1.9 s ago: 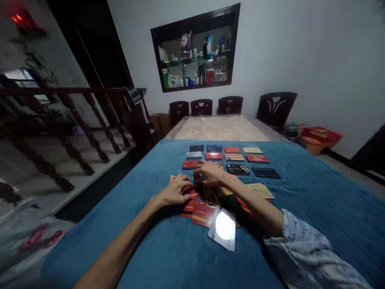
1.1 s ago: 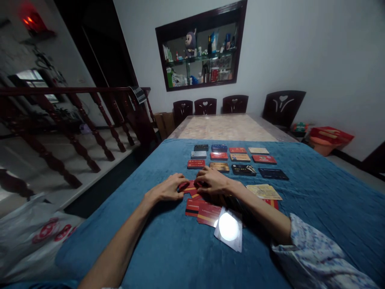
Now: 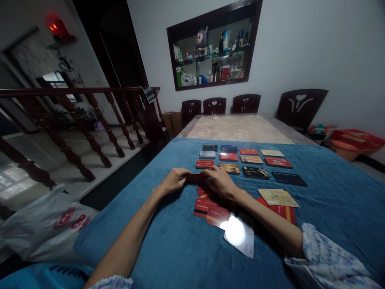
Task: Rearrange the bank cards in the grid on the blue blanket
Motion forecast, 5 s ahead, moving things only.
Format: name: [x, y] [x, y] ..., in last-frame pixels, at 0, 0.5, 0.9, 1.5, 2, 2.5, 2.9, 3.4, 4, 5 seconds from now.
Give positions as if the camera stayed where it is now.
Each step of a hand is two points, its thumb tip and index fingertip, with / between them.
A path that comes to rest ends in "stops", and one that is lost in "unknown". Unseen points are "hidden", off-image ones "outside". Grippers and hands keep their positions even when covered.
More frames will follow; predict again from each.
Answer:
stack of red bank cards: [194, 178] [196, 177] [196, 173] [200, 169] [204, 162] stops
left hand: [185, 179]/[193, 177] [186, 180]/[197, 171] [189, 178]/[194, 165] [193, 176]/[199, 165] [197, 170]/[201, 161] [197, 169]/[201, 162] [197, 169]/[201, 164] [198, 168]/[202, 165] unknown
right hand: [206, 178]/[200, 174] [206, 179]/[198, 172] [208, 178]/[201, 166] [208, 177]/[206, 166] [211, 168]/[210, 161] [212, 169]/[212, 165] [214, 170]/[213, 167] [213, 169]/[213, 166] [213, 170]/[213, 163] [231, 173]/[228, 173]

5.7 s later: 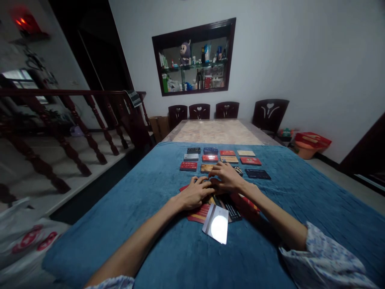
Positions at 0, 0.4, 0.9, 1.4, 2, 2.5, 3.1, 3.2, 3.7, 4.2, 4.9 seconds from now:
stack of gold bank cards: [211, 196] [208, 193] [201, 188] [199, 187] [200, 183] [195, 179] [198, 177] [198, 177] [200, 175] [204, 173] [209, 165]
left hand: [201, 198]/[216, 193] [197, 193]/[206, 189] [194, 190]/[199, 187] [195, 192]/[198, 188] [194, 184]/[195, 188] [188, 183]/[197, 175] [190, 184]/[195, 173] [191, 183]/[195, 172] [193, 183]/[197, 170] [195, 180]/[200, 168] [203, 171]/[206, 163]
right hand: [212, 179]/[209, 179] [211, 181]/[208, 180] [205, 195]/[206, 187] [204, 197]/[204, 187] [207, 183]/[203, 184] [207, 180]/[199, 174] [208, 183]/[199, 171] [208, 183]/[200, 170] [207, 182]/[202, 168] [211, 179]/[206, 167] [218, 170]/[217, 167]

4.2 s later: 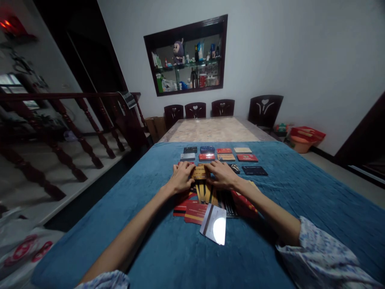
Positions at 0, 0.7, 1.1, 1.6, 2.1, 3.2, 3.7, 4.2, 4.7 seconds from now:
stack of gold bank cards: [200, 173] [206, 164] stops
stack of black bank cards: [229, 206] [229, 206] [229, 206] [229, 206] [229, 206] [229, 206] [229, 206] [228, 204] [218, 197]
left hand: [192, 180]/[196, 168] [199, 171]/[202, 163] [200, 171]/[203, 164] [199, 171]/[202, 168] [199, 172]/[202, 168] [198, 172]/[202, 169] [209, 175]/[215, 173] [214, 197]/[230, 201] [205, 195]/[218, 191]
right hand: [208, 179]/[203, 167] [215, 169]/[213, 166] [216, 169]/[213, 166] [214, 173]/[213, 169] [213, 173]/[213, 169] [213, 162]/[211, 157] [214, 157]/[212, 159] [226, 172]/[226, 176] [222, 181]/[220, 181]

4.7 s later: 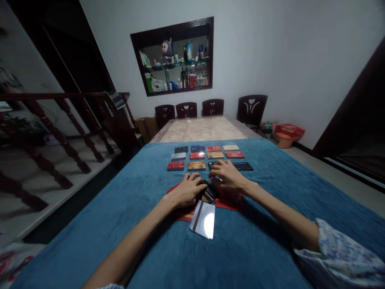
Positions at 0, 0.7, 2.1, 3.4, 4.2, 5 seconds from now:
stack of black bank cards: [209, 194] [204, 185] [197, 173] [199, 169] [198, 168] [185, 157]
left hand: [196, 193]/[208, 189] [195, 190]/[200, 187] [188, 175]/[196, 171] [191, 176]/[195, 162] [189, 175]/[192, 163] [180, 163]/[182, 156]
right hand: [212, 179]/[210, 179] [211, 193]/[205, 183] [207, 173]/[201, 169] [208, 173]/[201, 162] [203, 174]/[201, 162] [192, 162]/[191, 154]

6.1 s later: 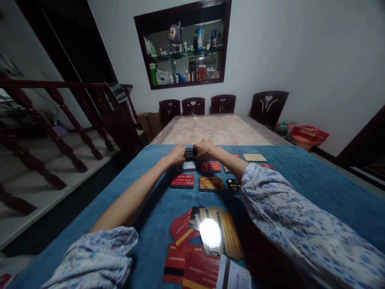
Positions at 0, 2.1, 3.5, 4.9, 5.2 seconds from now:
stack of black bank cards: [190, 152] [190, 156] [189, 162] stops
silver-white bank cards with magnetic stripe: [233, 275] [233, 275] [233, 275] [221, 287] [225, 282]
right hand: [198, 157]/[196, 150] [200, 157]/[195, 152] [236, 255]/[219, 252] [239, 272]/[230, 274] [245, 264]/[241, 267]

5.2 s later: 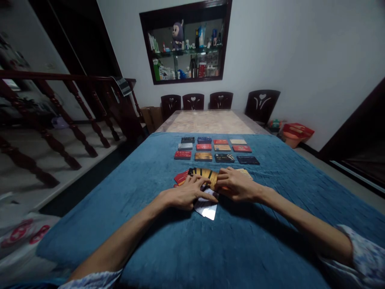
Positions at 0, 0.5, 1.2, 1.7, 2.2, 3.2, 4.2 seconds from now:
silver-white bank cards with magnetic stripe: [207, 205] [206, 204] [206, 201] [198, 182] [192, 178] [192, 176] [193, 174]
left hand: [192, 200]/[217, 202] [198, 203]/[210, 200] [201, 193]/[207, 188] [190, 173]/[194, 173] [186, 175]/[188, 172] unknown
right hand: [218, 190]/[216, 194] [216, 196]/[214, 194] [217, 190]/[210, 188] [200, 170]/[196, 169] [196, 189]/[197, 181] [197, 181]/[199, 184] [203, 173]/[197, 169]

